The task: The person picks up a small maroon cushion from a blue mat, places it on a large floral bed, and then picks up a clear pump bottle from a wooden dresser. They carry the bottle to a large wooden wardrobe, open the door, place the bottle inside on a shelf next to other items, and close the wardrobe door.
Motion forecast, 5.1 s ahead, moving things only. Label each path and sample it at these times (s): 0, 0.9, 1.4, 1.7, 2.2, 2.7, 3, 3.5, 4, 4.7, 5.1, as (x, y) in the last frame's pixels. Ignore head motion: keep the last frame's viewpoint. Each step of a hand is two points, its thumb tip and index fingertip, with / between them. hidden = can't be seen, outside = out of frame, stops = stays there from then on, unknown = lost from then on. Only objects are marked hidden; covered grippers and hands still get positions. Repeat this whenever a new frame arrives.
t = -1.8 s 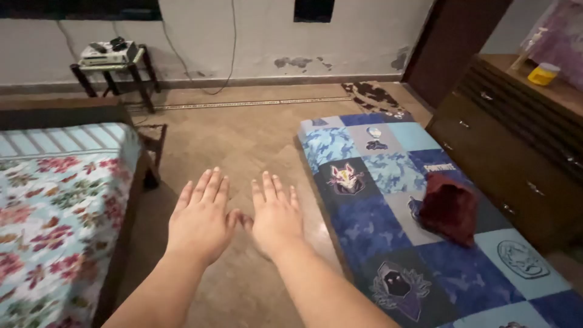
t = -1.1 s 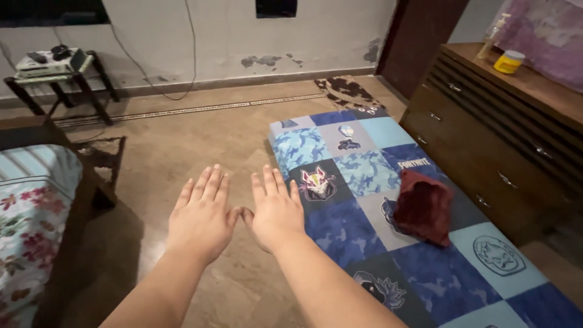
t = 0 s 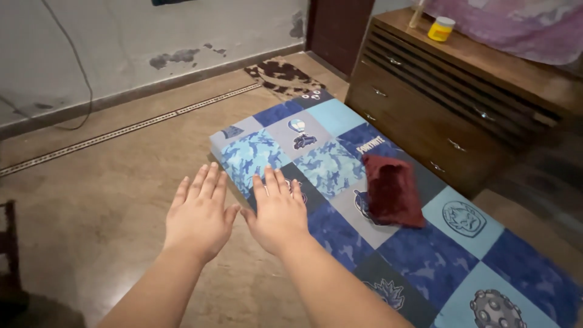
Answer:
small maroon cushion: (393, 191) (393, 191) (393, 191) (393, 191) (393, 191) (393, 191) (393, 191) (389, 187) (393, 187) (392, 178) (379, 150)
left hand: (236, 205)/(222, 170) (315, 155)/(310, 127) (349, 159)/(347, 135) (365, 174)/(368, 153) (384, 185)/(388, 167) (380, 200)/(384, 185) (377, 205)/(381, 191) (376, 209)/(384, 198) (387, 199)/(395, 187) (396, 147)/(402, 131) (389, 106)/(392, 87)
right hand: (242, 211)/(257, 175) (317, 165)/(331, 141) (349, 165)/(364, 149) (370, 177)/(386, 165) (378, 195)/(394, 189) (373, 212)/(388, 213) (371, 213)/(384, 221) (387, 213)/(389, 220) (387, 205)/(388, 210) (401, 164)/(407, 166) (395, 120)/(398, 116)

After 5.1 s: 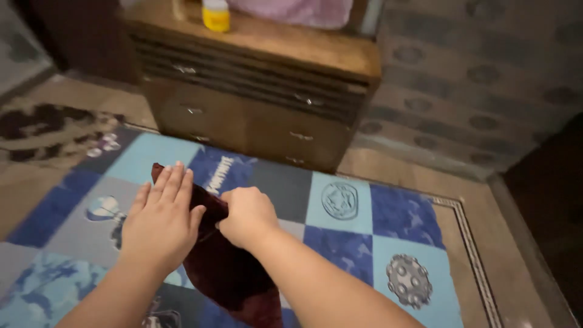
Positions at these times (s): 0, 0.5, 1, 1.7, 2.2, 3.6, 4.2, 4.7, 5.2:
small maroon cushion: (226, 255) (147, 214) (31, 208) hidden hidden hidden hidden hidden hidden
left hand: (200, 207)/(186, 171) (56, 137)/outside unknown
right hand: (221, 225)/(221, 210) (102, 146)/(103, 113) outside unknown

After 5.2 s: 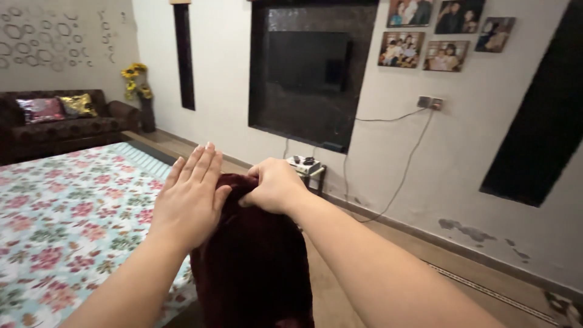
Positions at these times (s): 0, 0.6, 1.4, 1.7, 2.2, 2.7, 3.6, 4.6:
small maroon cushion: (251, 257) (141, 277) (2, 322) outside outside outside outside outside
left hand: (227, 186)/(216, 152) (55, 206)/(38, 163) outside outside outside outside outside outside
right hand: (243, 205)/(246, 185) (93, 222)/(105, 200) outside outside outside outside outside outside

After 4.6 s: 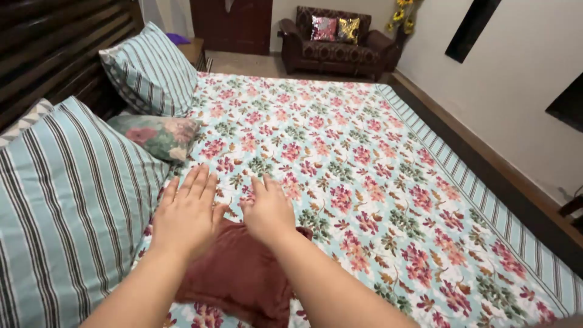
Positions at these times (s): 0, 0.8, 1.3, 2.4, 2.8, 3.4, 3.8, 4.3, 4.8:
small maroon cushion: (239, 270) (239, 270) (239, 270) (239, 270) (239, 270) (227, 260) (234, 257) (228, 248) (230, 193)
left hand: (222, 205)/(210, 174) (212, 236)/(202, 202) (222, 250)/(214, 217) (266, 276)/(264, 248) (272, 287)/(267, 264) (270, 288)/(265, 265) (267, 278)/(260, 255) (249, 251)/(243, 229) (226, 195)/(216, 177)
right hand: (243, 203)/(256, 176) (218, 239)/(231, 200) (228, 251)/(239, 212) (269, 273)/(280, 246) (271, 288)/(291, 266) (264, 288)/(282, 291) (267, 264)/(267, 269) (250, 239)/(262, 248) (229, 183)/(242, 185)

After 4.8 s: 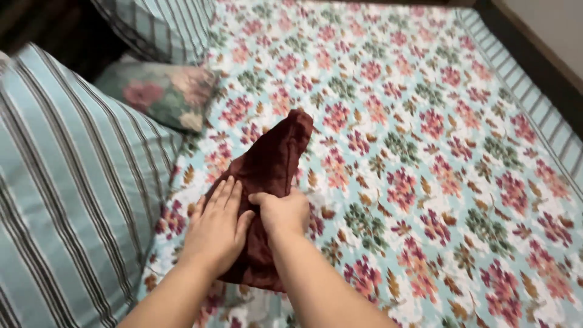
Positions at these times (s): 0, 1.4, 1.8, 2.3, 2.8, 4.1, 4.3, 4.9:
small maroon cushion: (255, 202) (121, 21) (151, 78) stops
left hand: (250, 213)/(235, 182) (104, 4)/outside (124, 40)/(107, 7) (131, 31)/outside outside (373, 183)/(341, 74) (419, 250)/(405, 139) (442, 277)/(454, 189)
right hand: (254, 197)/(273, 195) outside (158, 42)/(172, 18) (145, 35)/(158, 2) (135, 7)/outside (395, 194)/(463, 77) (438, 255)/(505, 168) (462, 298)/(544, 242)

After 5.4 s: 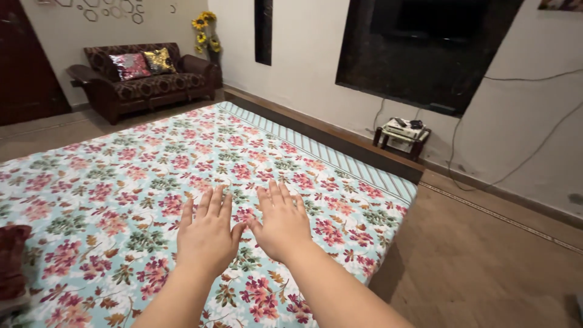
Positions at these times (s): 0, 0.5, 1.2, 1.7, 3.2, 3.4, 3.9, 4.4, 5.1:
left hand: (242, 223)/(227, 191) (281, 231)/(267, 200) (371, 237)/(358, 207) (438, 246)/(426, 213) (468, 191)/(469, 170) (479, 191)/(480, 170) (519, 187)/(519, 168) (552, 188)/(551, 171) (549, 164)/(550, 149)
right hand: (248, 219)/(262, 187) (289, 235)/(304, 204) (374, 240)/(388, 215) (443, 249)/(452, 222) (471, 201)/(488, 187) (479, 200)/(497, 188) (519, 193)/(537, 184) (550, 195)/(567, 186) (549, 167)/(567, 159)

